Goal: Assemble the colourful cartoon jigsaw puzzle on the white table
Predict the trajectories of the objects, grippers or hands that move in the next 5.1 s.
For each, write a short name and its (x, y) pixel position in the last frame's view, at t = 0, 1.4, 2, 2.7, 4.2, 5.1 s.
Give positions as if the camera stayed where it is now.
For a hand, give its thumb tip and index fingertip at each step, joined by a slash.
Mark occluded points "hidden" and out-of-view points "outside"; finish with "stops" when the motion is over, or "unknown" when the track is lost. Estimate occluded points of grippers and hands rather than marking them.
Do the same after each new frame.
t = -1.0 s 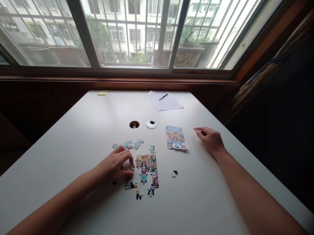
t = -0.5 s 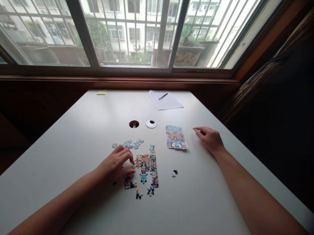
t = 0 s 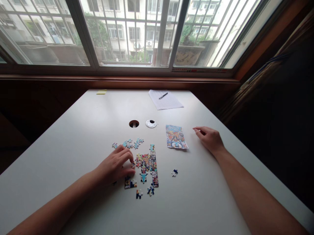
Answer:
left hand: (134, 171)/(131, 164) (136, 178)/(133, 170) (136, 177)/(132, 170) (135, 177)/(132, 170) (134, 177)/(132, 170) (133, 172)/(134, 169)

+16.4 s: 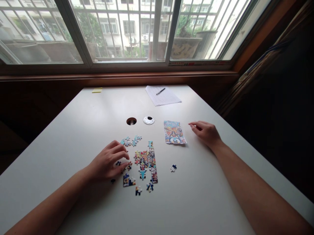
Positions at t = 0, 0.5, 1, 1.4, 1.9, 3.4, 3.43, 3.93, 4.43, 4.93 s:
left hand: (127, 164)/(129, 162) (131, 169)/(132, 167) (131, 169)/(134, 167) (133, 171)/(133, 169) (134, 171)/(133, 168) (105, 137)/(109, 138) (103, 135)/(107, 136) (89, 128)/(89, 131) (92, 128)/(95, 131) (99, 130)/(101, 132)
right hand: (192, 126)/(189, 125) (192, 126)/(189, 125) (192, 126)/(188, 125) (191, 126)/(189, 125) (191, 126)/(188, 126) (192, 126)/(189, 125) (192, 126)/(189, 125) (192, 126)/(190, 125) (193, 126)/(191, 125) (196, 132)/(193, 132)

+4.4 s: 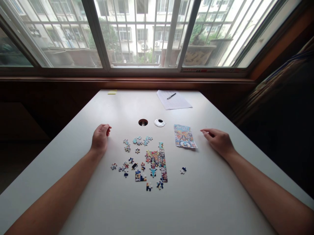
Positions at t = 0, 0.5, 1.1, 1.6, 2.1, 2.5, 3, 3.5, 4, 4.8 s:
left hand: (109, 126)/(110, 128) (114, 128)/(116, 130) (117, 133)/(117, 133) (119, 133)/(119, 133) (120, 133)/(120, 134) (119, 133)/(119, 134) (119, 134)/(119, 134) stops
right hand: (204, 132)/(201, 131) (207, 139)/(204, 138) (205, 139)/(202, 138) stops

